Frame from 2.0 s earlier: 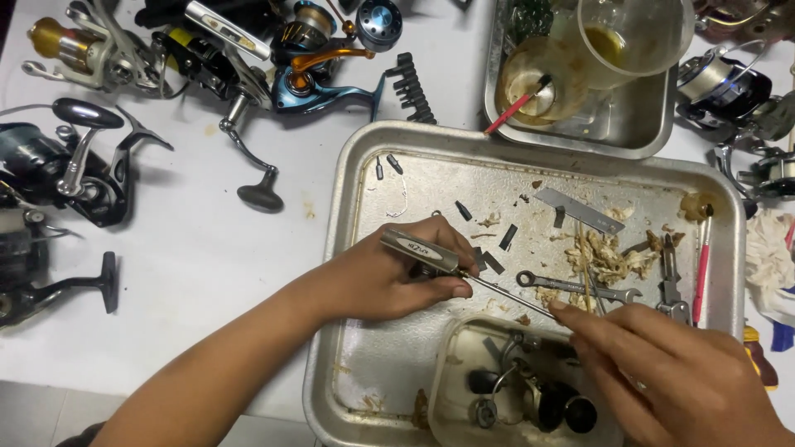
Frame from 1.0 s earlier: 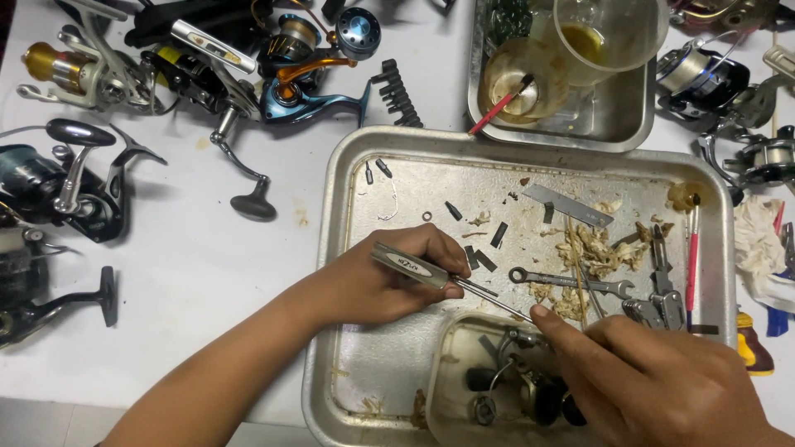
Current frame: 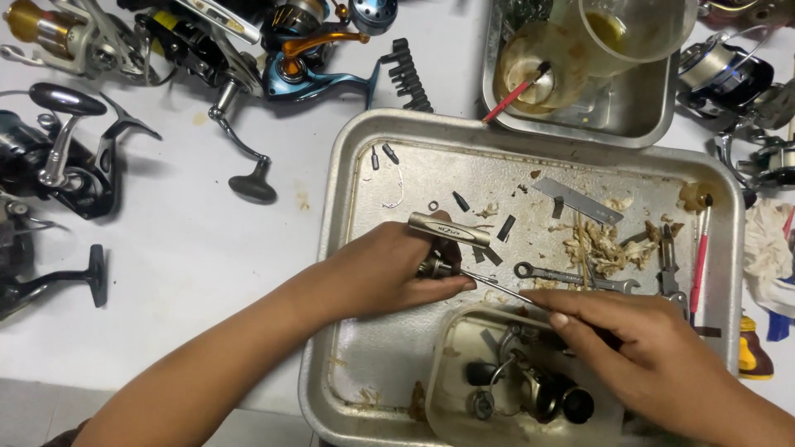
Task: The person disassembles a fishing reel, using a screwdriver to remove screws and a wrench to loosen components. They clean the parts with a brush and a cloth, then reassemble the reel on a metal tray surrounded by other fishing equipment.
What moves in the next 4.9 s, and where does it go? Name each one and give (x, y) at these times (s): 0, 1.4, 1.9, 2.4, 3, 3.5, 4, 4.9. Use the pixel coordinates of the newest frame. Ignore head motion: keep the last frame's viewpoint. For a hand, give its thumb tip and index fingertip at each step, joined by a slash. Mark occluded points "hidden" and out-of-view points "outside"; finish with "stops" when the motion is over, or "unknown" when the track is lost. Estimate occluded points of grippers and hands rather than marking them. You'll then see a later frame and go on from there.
grey metal fishing reel body: (441, 252) (437, 256) (432, 253) (433, 254) (428, 248) (427, 247) (423, 247) (398, 226)
red-handled screwdriver: (556, 314) (534, 306) (529, 301) (541, 304) (558, 299) (560, 300) (560, 296) (582, 297)
left hand: (466, 288)/(455, 273) (463, 290)/(453, 281) (460, 288)/(453, 274) (465, 292)/(454, 279) (461, 282)/(448, 275) (459, 282)/(415, 288) (459, 281)/(408, 293) (449, 277)/(453, 222)
right hand: (559, 322)/(529, 293) (544, 320)/(516, 290) (547, 316)/(518, 288) (550, 342)/(539, 293) (592, 320)/(542, 293) (583, 325)/(564, 300) (587, 333)/(565, 293) (621, 328)/(600, 303)

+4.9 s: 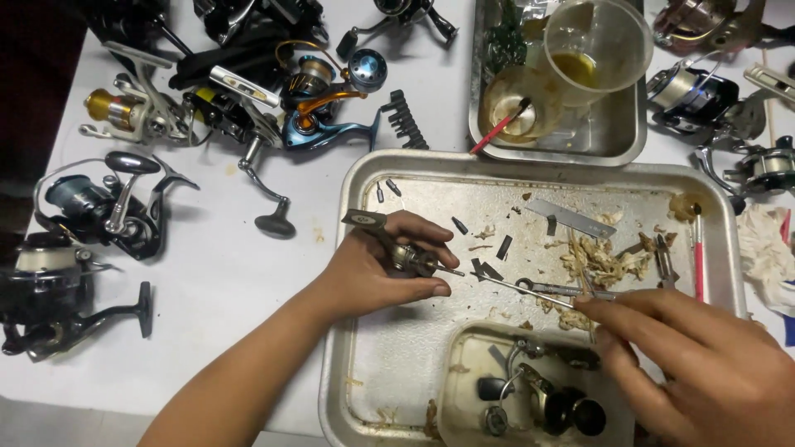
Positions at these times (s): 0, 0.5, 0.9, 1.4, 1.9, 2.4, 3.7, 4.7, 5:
grey metal fishing reel body: (397, 250) (400, 256) (407, 261) (402, 249) (400, 236) (399, 251) (415, 277) (416, 276) (411, 261)
red-handled screwdriver: (578, 308) (565, 317) (624, 299) (630, 302) (599, 296) stops
dark-handled screwdriver: hidden hidden hidden hidden (640, 361) (709, 373) (585, 324) (564, 312) (591, 303)
left hand: (445, 292)/(446, 243) (447, 300)/(457, 240) (451, 297)/(463, 259) (442, 280)/(445, 246) (446, 264)/(444, 221) (446, 277)/(455, 226) (455, 298)/(456, 256) (451, 299)/(456, 250) (453, 291)/(457, 254)
right hand: (602, 330)/(581, 307) (588, 338)/(565, 312) (635, 312)/(625, 286) (642, 316)/(647, 300) (650, 386)/(652, 355) (730, 395)/(709, 358) (583, 330)/(545, 306) (581, 313)/(533, 297) (608, 329)/(573, 283)

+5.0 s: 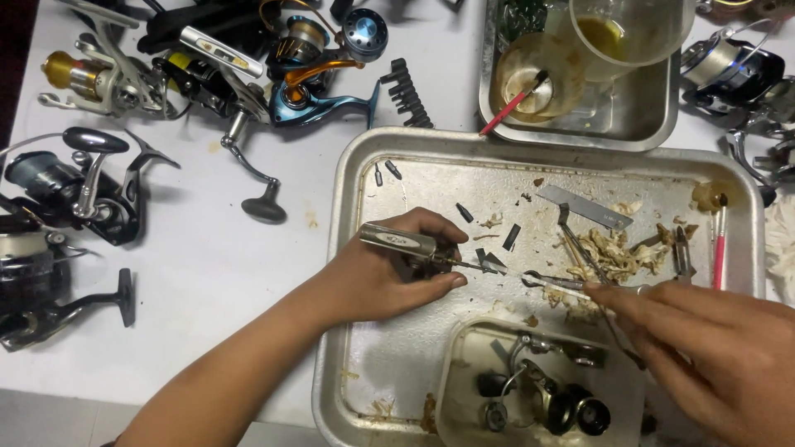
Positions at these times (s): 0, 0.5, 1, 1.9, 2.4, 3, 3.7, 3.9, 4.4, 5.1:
grey metal fishing reel body: (412, 252) (415, 265) (417, 270) (422, 262) (416, 258) (414, 236) (410, 233) (393, 228) (386, 219) (396, 235)
red-handled screwdriver: (604, 281) (604, 281) (604, 281) (604, 281) (604, 281) (604, 281) (604, 281) (604, 281) (604, 281) (642, 295)
dark-handled screwdriver: (609, 302) (582, 326) (579, 328) (570, 309) (579, 335) (542, 323) (542, 319) (624, 320) (676, 295) (597, 287)
left hand: (458, 287)/(462, 244) (459, 296)/(465, 263) (460, 297)/(464, 265) (461, 288)/(448, 252) (449, 266)/(458, 263) (415, 249)/(442, 259) (412, 242)/(440, 245) (412, 218)/(430, 237) (433, 244)/(423, 218) (446, 269)/(421, 233)
right hand: (625, 330)/(589, 280) (609, 351)/(573, 307) (607, 352)/(567, 308) (598, 325)/(556, 299) (588, 348)/(547, 318) (565, 356)/(527, 306) (571, 338)/(522, 309) (626, 337)/(591, 303) (668, 304)/(665, 288) (634, 321)/(652, 307)

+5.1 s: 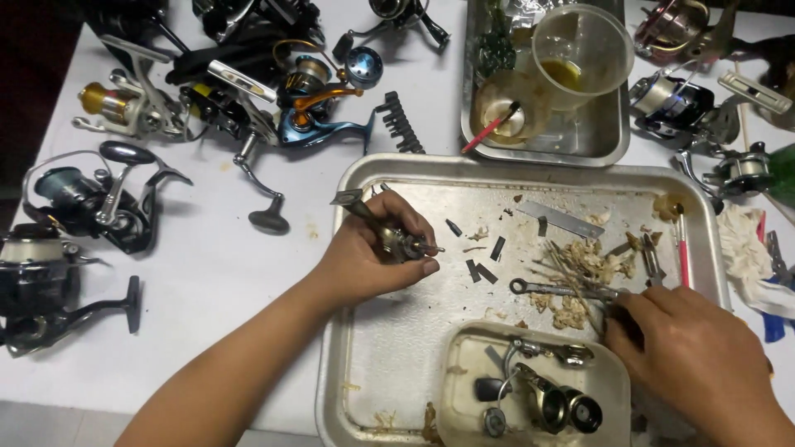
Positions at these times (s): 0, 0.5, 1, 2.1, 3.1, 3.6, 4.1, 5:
grey metal fishing reel body: (390, 236) (389, 235) (402, 239) (400, 244) (421, 254) (422, 259) stops
red-handled screwdriver: (619, 302) (639, 304) (567, 310) (534, 298) (534, 303) (524, 298) (522, 294) (531, 289)
left hand: (436, 266)/(413, 234) (435, 267)/(417, 237) (441, 275)/(430, 243) (441, 277)/(431, 247) (455, 287)/(457, 273) (453, 286)/(444, 267) (450, 290)/(444, 256) (450, 288)/(445, 254)
right hand: (612, 324)/(627, 311) (674, 344)/(662, 321) (606, 347)/(581, 292) (556, 325)/(533, 293) (547, 321)/(502, 289) (552, 322)/(503, 289) (551, 315)/(506, 288) (541, 300)/(500, 286)

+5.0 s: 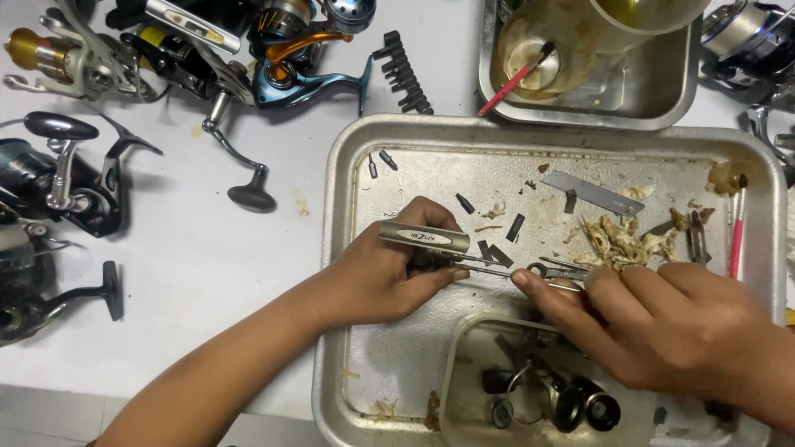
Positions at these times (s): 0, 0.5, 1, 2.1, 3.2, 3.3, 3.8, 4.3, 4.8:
grey metal fishing reel body: (426, 250) (427, 245) (429, 251) (426, 246) (425, 249) (425, 250) (423, 249) (435, 240) (439, 266)
red-handled screwdriver: (556, 284) (565, 289) (568, 293) (574, 289) (588, 295) (588, 295) (602, 303) (652, 266) (647, 290)
left hand: (460, 279)/(454, 238) (460, 278)/(454, 231) (462, 285)/(456, 238) (461, 282)/(453, 238) (465, 285)/(457, 245) (467, 285)/(457, 249) (467, 284)/(459, 253) (439, 257)/(461, 204) (405, 263)/(462, 209)
right hand: (568, 297)/(520, 281) (606, 299)/(541, 271) (615, 328)/(544, 286) (630, 317)/(579, 281) (621, 323)/(601, 311) (627, 323)/(606, 295) (651, 360)/(610, 317) (655, 288)/(649, 261) (639, 313)/(631, 280)

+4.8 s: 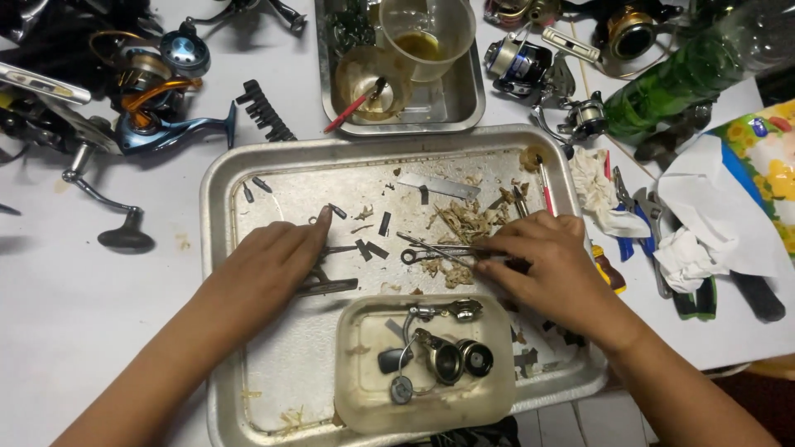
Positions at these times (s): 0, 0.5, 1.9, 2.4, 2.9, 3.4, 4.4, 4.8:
grey metal fishing reel body: (318, 269) (301, 275) hidden hidden hidden hidden hidden hidden
crumpled stained white tissue: (595, 186) (595, 186) (597, 181) (426, 168) (426, 172) (412, 136) (451, 152) (450, 163)
left hand: (292, 277)/(327, 215) (249, 288)/(298, 216) (485, 160)/(506, 134) (423, 175)/(424, 190) (407, 157)/(408, 166) (408, 132)/(424, 113) (430, 151)/(440, 138) (440, 171)/(446, 149)
right hand: (481, 270)/(474, 248) (504, 220)/(497, 210) (610, 186)/(609, 184) (427, 189)/(430, 137) (435, 161)/(434, 140) (404, 168)/(412, 164) (448, 187)/(442, 192) (443, 202)/(436, 202)

